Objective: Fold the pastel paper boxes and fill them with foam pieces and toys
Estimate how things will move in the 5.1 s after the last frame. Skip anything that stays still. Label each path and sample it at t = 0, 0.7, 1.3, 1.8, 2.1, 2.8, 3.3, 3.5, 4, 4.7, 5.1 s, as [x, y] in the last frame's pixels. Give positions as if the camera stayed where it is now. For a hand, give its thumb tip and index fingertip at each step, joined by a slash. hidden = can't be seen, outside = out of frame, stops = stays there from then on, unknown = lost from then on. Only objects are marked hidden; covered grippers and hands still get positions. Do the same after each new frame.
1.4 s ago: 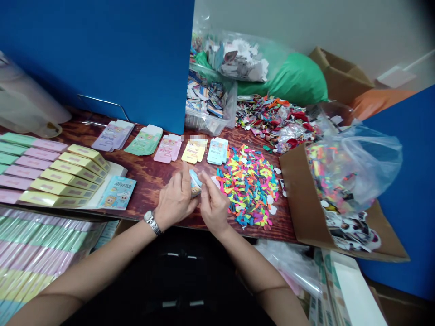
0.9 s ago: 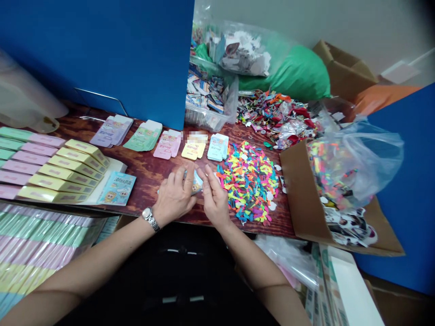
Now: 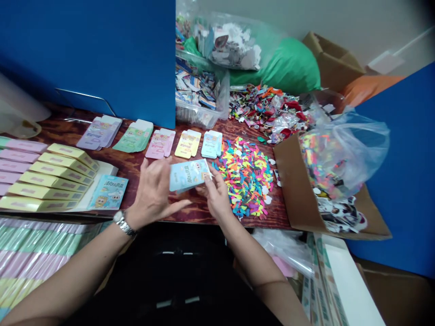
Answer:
light blue paper box: [189, 175] [167, 187] [182, 181] [182, 181] [188, 182] [203, 188] [196, 188] [196, 188] [192, 188] [199, 185] [204, 185]
small pink packet: hidden [204, 179] [196, 176] [193, 179] [195, 179] [211, 187] hidden hidden hidden hidden hidden
left hand: [191, 200]/[173, 164] [176, 187]/[172, 170] [191, 189]/[180, 169] [191, 187]/[182, 170] [195, 191]/[188, 172] [201, 196]/[202, 175] [200, 196]/[195, 177] [199, 196]/[193, 176] [200, 197]/[194, 176] [201, 197]/[198, 173] [205, 197]/[202, 173]
right hand: [199, 179]/[199, 168] [210, 186]/[209, 167] [213, 173]/[202, 168] [204, 176]/[192, 173] [196, 179]/[192, 169] [214, 184]/[210, 178] [208, 188]/[205, 189] [209, 188]/[205, 189] [202, 189]/[200, 187] [265, 188]/[267, 189] [261, 186]/[261, 186]

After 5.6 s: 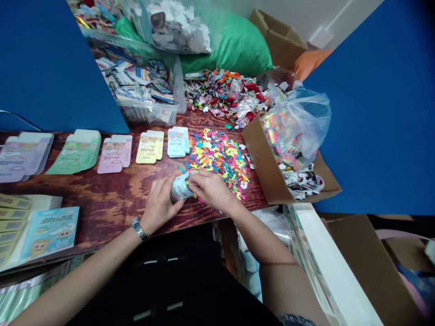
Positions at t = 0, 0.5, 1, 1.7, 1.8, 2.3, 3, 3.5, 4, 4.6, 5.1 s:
light blue paper box: [181, 187] [174, 182] [170, 187] [172, 188] [172, 188] [173, 172] [162, 182] [159, 187] [157, 190] [155, 193] [73, 219]
small dark green toy: [229, 127] [229, 127] [228, 124] [230, 123] [230, 123] [189, 142] hidden hidden hidden hidden hidden
left hand: [183, 195]/[179, 172] [178, 190]/[168, 166] [175, 191]/[165, 169] [174, 191]/[164, 170] [175, 190]/[165, 170] [175, 180]/[162, 159] [169, 193]/[157, 170] [165, 195]/[146, 168] [162, 198]/[142, 170] [160, 201]/[138, 173] [96, 223]/[67, 198]
right hand: [191, 184]/[190, 185] [221, 146]/[217, 145] [229, 124]/[230, 126] [230, 125]/[233, 120] [230, 124]/[231, 121] [191, 141]/[191, 137] [171, 176]/[160, 169] [165, 177]/[156, 174] [160, 184]/[151, 182] [161, 195]/[148, 179] [149, 203]/[135, 193]

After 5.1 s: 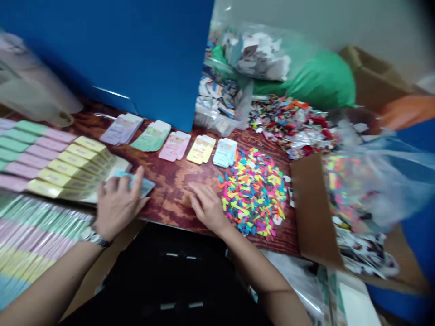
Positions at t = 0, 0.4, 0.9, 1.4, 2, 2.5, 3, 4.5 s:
right hand: [193, 197]/[186, 185] [249, 165]/[246, 158] [261, 158]/[260, 156] [261, 145]/[263, 142] [247, 176]/[242, 171] [256, 172]/[253, 168] [254, 166]/[253, 161] [252, 176]/[247, 170]

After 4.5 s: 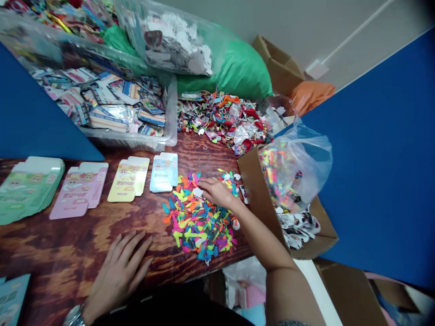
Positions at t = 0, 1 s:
right hand: [202, 191]/[195, 185] [215, 175]/[215, 175]

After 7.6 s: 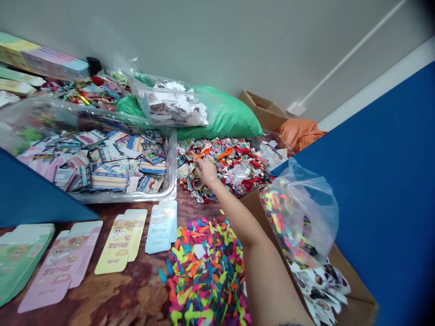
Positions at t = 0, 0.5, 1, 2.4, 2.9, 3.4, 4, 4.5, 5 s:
thin metal bracelet: hidden [201, 173] hidden [157, 253] [162, 250] [143, 268] [137, 316] hidden hidden
right hand: [197, 167]/[194, 165] [202, 176]/[208, 178] unknown

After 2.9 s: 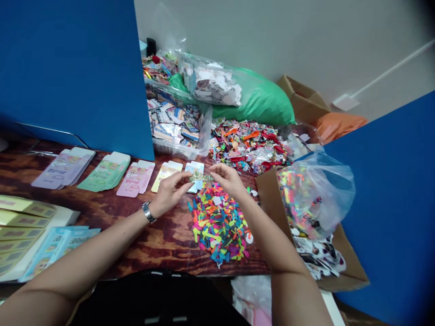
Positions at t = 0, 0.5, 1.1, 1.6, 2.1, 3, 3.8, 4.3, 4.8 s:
thin metal bracelet: [200, 177] [190, 180] [187, 199] hidden hidden hidden hidden hidden hidden
left hand: [191, 183]/[191, 175] [192, 185]/[187, 180] [180, 203]/[184, 199] [210, 251]/[211, 233] [216, 252]/[214, 235] [177, 226]/[175, 221] [175, 231]/[175, 225] [177, 232]/[178, 226] [185, 212]/[186, 203]
right hand: [210, 174]/[210, 172] [236, 147]/[236, 141] [200, 192]/[197, 186] outside unknown

